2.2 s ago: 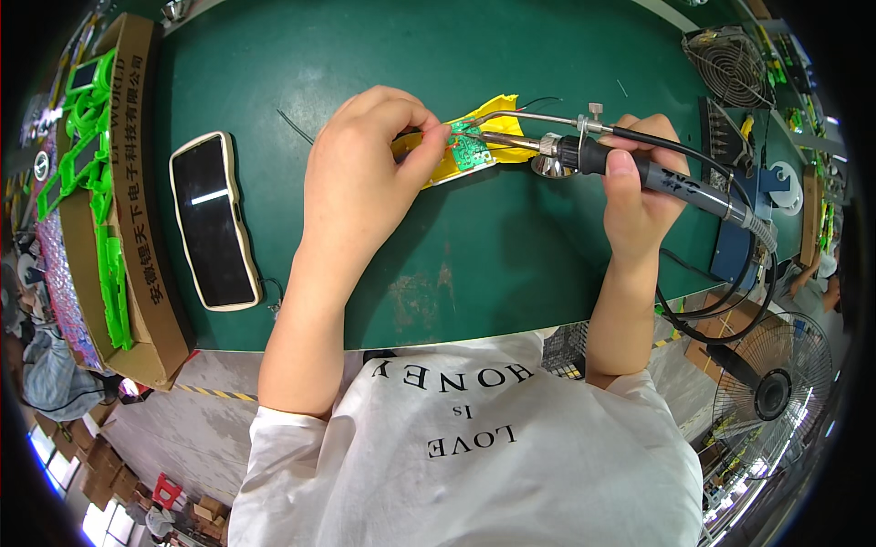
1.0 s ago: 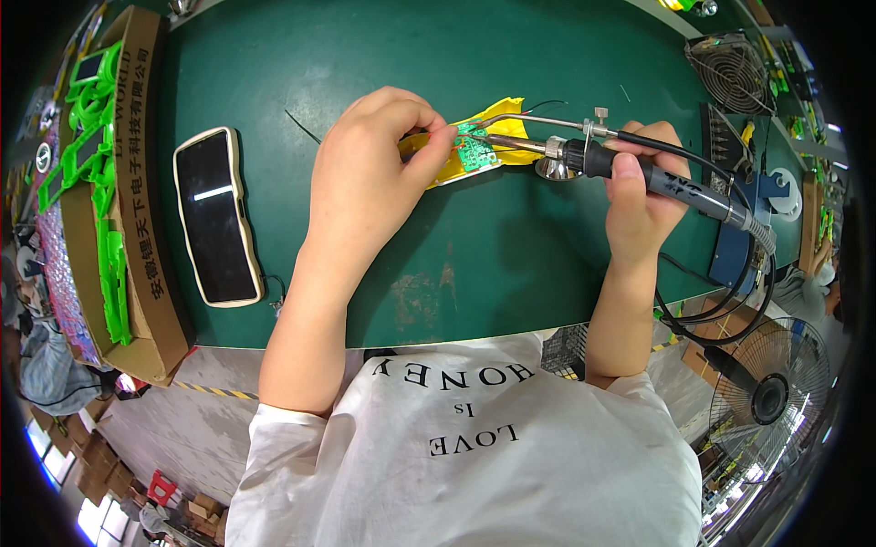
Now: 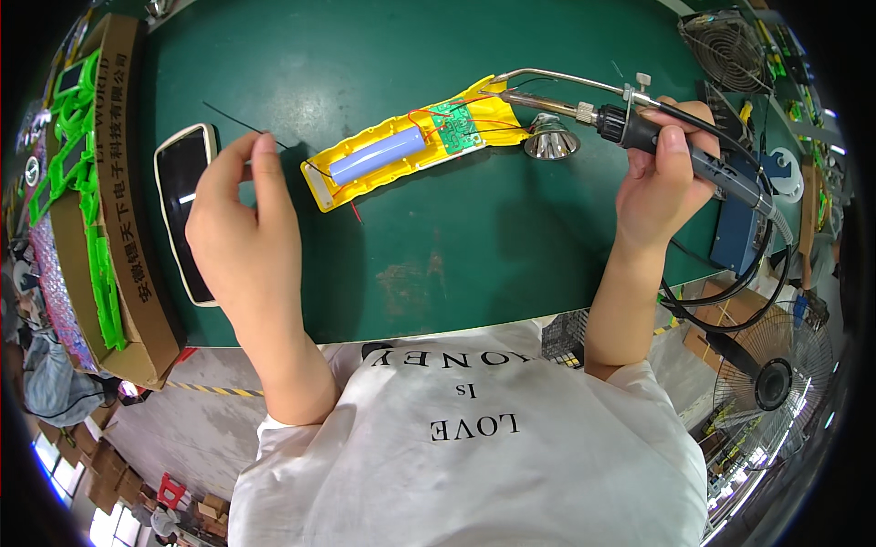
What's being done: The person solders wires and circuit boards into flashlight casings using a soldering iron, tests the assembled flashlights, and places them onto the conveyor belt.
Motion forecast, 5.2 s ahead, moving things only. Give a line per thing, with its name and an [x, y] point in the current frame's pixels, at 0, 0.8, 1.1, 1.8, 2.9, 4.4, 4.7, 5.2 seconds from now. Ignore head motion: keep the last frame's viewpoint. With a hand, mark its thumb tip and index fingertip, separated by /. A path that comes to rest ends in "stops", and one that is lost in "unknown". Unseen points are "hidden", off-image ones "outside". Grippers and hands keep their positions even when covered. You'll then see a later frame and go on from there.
soldering iron with solder feed tube: [653, 138] [646, 155] [630, 156] [623, 154] [623, 153] [624, 156] [647, 151] [666, 148]
yellow flashlight casing with circuit board: [411, 144] [437, 129] [438, 128] [441, 128] [440, 129] hidden [446, 131] [438, 137]
left hand: [265, 145]/[258, 146] [425, 159]/[426, 151] [422, 155]/[420, 149] stops
right hand: [657, 124]/[648, 115] [659, 145]/[652, 131] [624, 142]/[630, 137] [614, 140]/[619, 135] [614, 142]/[618, 136] [615, 142]/[622, 139] [649, 140]/[640, 132] [683, 132]/[669, 122]

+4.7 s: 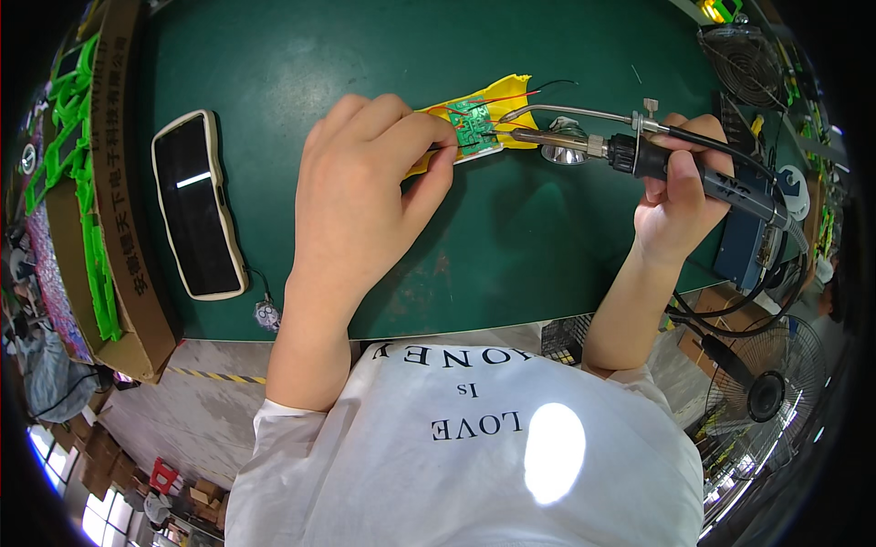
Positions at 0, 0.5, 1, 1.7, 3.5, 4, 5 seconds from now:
soldering iron with solder feed tube: [661, 163] [679, 159] [672, 156] [701, 153] [612, 95] [559, 100] [521, 104]
yellow flashlight casing with circuit board: [453, 127] [446, 134] [431, 143] [431, 143] [422, 174] [395, 173] [395, 173]
green flashlight casing with solar panel: [103, 273] [103, 273] [114, 264] [386, 74] [381, 55] stops
left hand: [434, 153]/[435, 141] [404, 161]/[401, 121] [120, 301]/[111, 291] [347, 122]/[341, 110] [386, 175]/[387, 158] [328, 149]/[322, 142] [334, 140]/[332, 138]
right hand: [664, 151]/[655, 143] [698, 145]/[683, 132] [693, 142]/[676, 137] [719, 141]/[699, 137] [614, 73]/[611, 78] [527, 90]/[533, 83] [490, 93]/[500, 92]

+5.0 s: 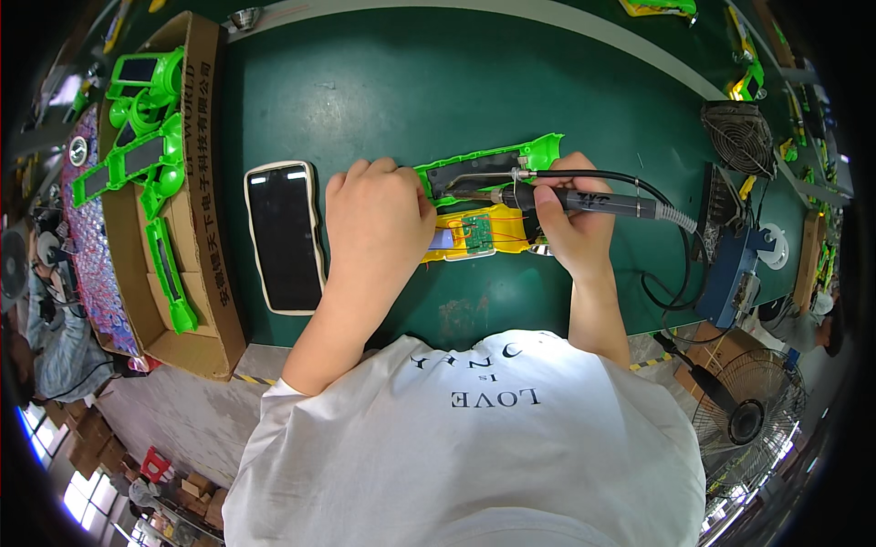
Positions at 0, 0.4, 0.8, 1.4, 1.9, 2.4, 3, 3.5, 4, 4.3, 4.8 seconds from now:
soldering iron with solder feed tube: [554, 200] [551, 201] [559, 202] [588, 183] [587, 144] [611, 171] [627, 178] [628, 178] [632, 215] [606, 236] [587, 233]
yellow flashlight casing with circuit board: [457, 235] [457, 235] [457, 235] [457, 235] [457, 235] [457, 235] [457, 235] [455, 245] [484, 243] stops
left hand: [412, 201]/[411, 199] [412, 200]/[410, 198] [412, 199]/[409, 198] [410, 202]/[408, 200] [456, 227]/[454, 209] [481, 217]/[481, 208] [470, 262]/[465, 240] [451, 250]/[442, 228] [460, 214]/[462, 207] [452, 213]/[453, 211] [451, 206]/[446, 208]
right hand: [535, 189]/[541, 189] [532, 197]/[533, 192] [538, 195]/[541, 190] [586, 167]/[585, 171] [597, 131]/[585, 139] [625, 159]/[610, 153] [643, 167]/[625, 163] [645, 168]/[627, 163] [629, 202]/[632, 198] [579, 224]/[641, 207] [552, 216]/[565, 219]

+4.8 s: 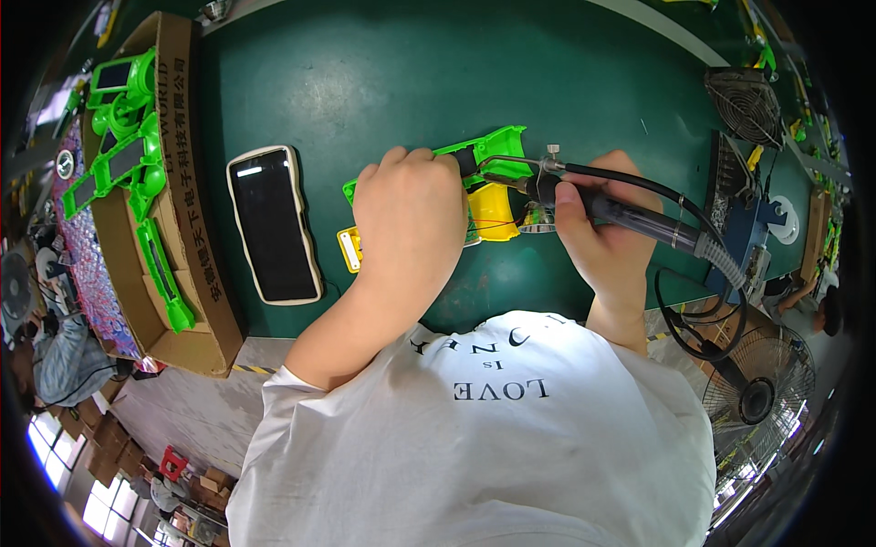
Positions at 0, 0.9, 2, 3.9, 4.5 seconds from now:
soldering iron with solder feed tube: [591, 204] [584, 204] [589, 204] [585, 205] [608, 211]
right hand: [552, 186]/[567, 189] [545, 188]/[562, 189] [550, 188]/[567, 187] [548, 188]/[561, 190] [573, 193]/[585, 193]

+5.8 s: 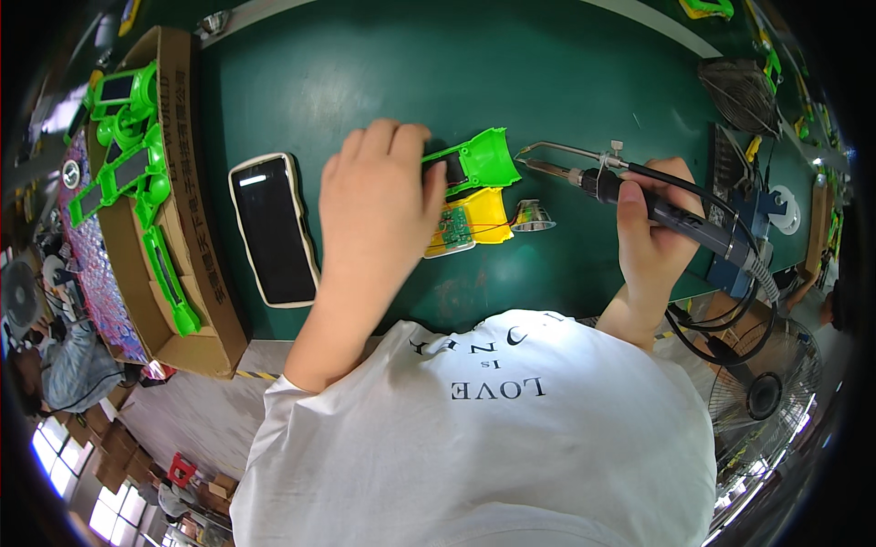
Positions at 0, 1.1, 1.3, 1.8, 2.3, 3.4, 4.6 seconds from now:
soldering iron with solder feed tube: [634, 200] [658, 213] [668, 217] [649, 219] [645, 217] [684, 225] [690, 247]
yellow flashlight casing with circuit board: [449, 228] [458, 207] [478, 154] outside outside stops
green flashlight casing with solar panel: [445, 168] [441, 240] [444, 178] outside outside stops
yellow flashlight casing with circuit board: hidden outside outside outside outside [503, 213] [506, 249]
green flashlight casing with solar panel: [119, 175] [119, 175] [119, 175] [119, 175] [119, 175] [119, 175] [118, 225]
left hand: [429, 167]/[423, 146] [425, 254]/[413, 209] [428, 213]/[412, 160] outside outside [449, 266]/[435, 213] [135, 272]/[121, 264]
right hand: [616, 183]/[623, 181] [636, 191]/[645, 195] [657, 195]/[661, 196] [630, 189]/[641, 195] [632, 201]/[637, 204] [689, 216]/[682, 207] [701, 242]/[686, 220]

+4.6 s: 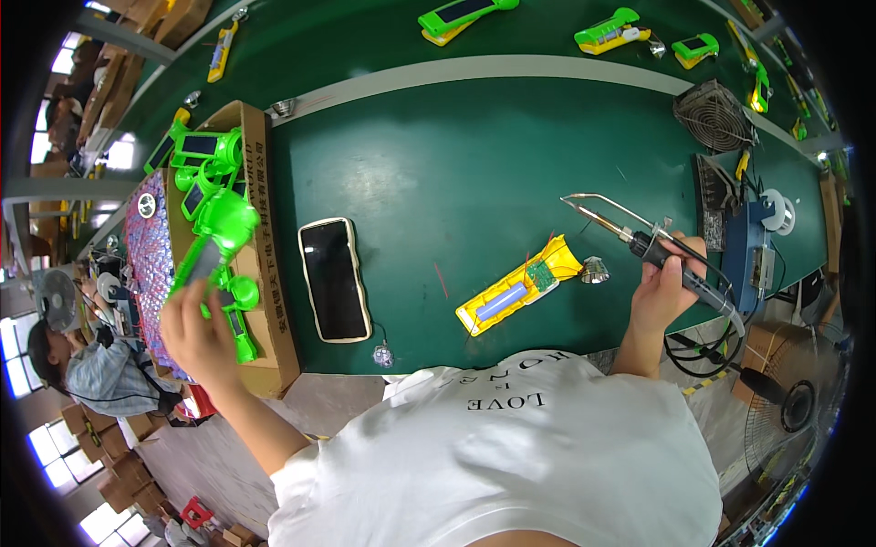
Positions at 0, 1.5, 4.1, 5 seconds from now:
soldering iron with solder feed tube: [668, 264] [674, 298] [611, 334] [609, 335]
yellow flashlight casing with circuit board: [517, 289] [540, 277] stops
green flashlight casing with solar panel: [209, 250] [489, 239] stops
left hand: [215, 291]/[206, 281] [524, 280]/[520, 274] [518, 276]/[515, 275] [518, 276]/[515, 275]
right hand: [674, 256]/[663, 243] [680, 288]/[678, 277] [589, 320]/[603, 311] [585, 321]/[601, 311]

